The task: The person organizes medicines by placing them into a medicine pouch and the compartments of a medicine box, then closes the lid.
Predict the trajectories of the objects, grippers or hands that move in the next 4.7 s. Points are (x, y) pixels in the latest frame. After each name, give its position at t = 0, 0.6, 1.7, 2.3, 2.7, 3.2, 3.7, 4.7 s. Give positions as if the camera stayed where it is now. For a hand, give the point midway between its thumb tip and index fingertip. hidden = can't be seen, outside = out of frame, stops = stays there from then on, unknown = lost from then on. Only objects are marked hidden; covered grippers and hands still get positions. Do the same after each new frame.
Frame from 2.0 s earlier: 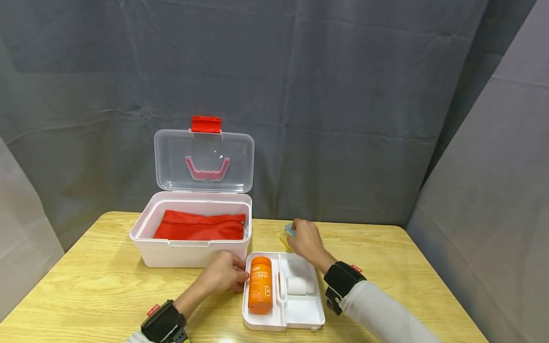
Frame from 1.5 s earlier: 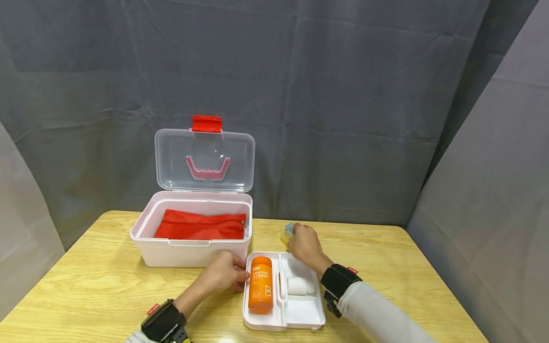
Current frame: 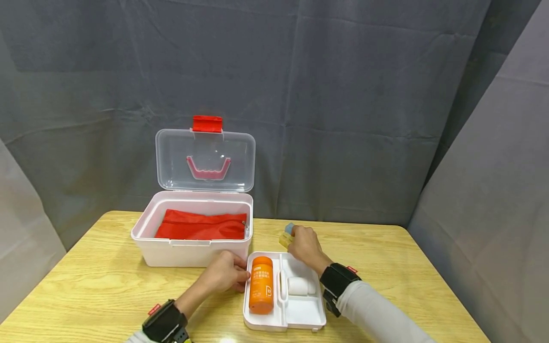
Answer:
yellow pill organizer: (286, 240) (284, 241) (285, 243) (286, 261) (289, 276) (293, 288) (298, 304) (301, 309)
right hand: (299, 240) (298, 238) (297, 243) (298, 259) (300, 274) (307, 286) (312, 298) (315, 303)

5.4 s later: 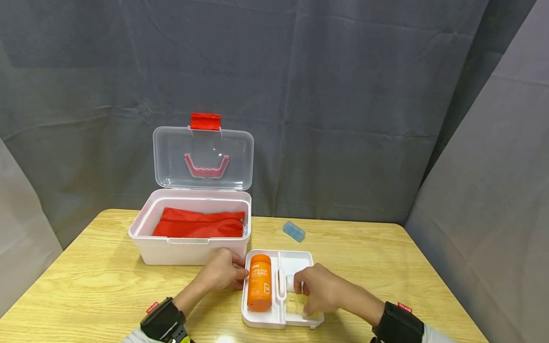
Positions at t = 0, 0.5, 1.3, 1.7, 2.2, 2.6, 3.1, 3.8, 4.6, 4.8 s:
right hand: (310, 301) (311, 301) (310, 297) (305, 286) (302, 247) (307, 228) (308, 223) (306, 230) stops

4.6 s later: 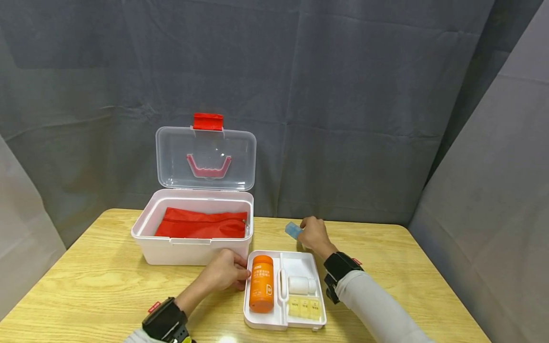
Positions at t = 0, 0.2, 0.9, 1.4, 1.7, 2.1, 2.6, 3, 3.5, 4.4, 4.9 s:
blue pill organizer: (294, 231) (294, 232) (294, 233) (295, 234) (295, 233) (295, 235) (297, 242) (296, 250) (296, 259) (297, 264) (297, 265)
right hand: (309, 230) (309, 231) (308, 232) (309, 232) (309, 230) (310, 234) (310, 241) (308, 248) (309, 256) (311, 262) (311, 263)

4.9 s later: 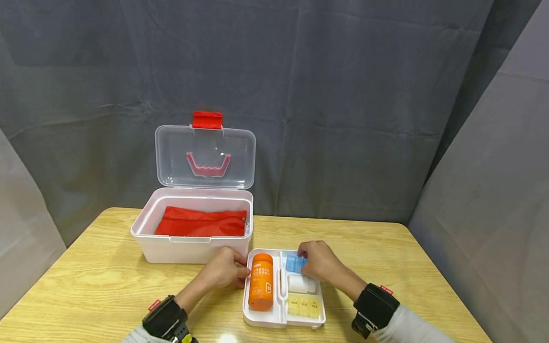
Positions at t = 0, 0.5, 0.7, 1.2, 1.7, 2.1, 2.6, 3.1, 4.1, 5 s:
left hand: (259, 269) (259, 270) (259, 269) (259, 270) (259, 270) (258, 268) (266, 256) (293, 263) (292, 275) (290, 274)
right hand: (310, 261) (309, 259) (311, 252) (318, 254) (321, 263) stops

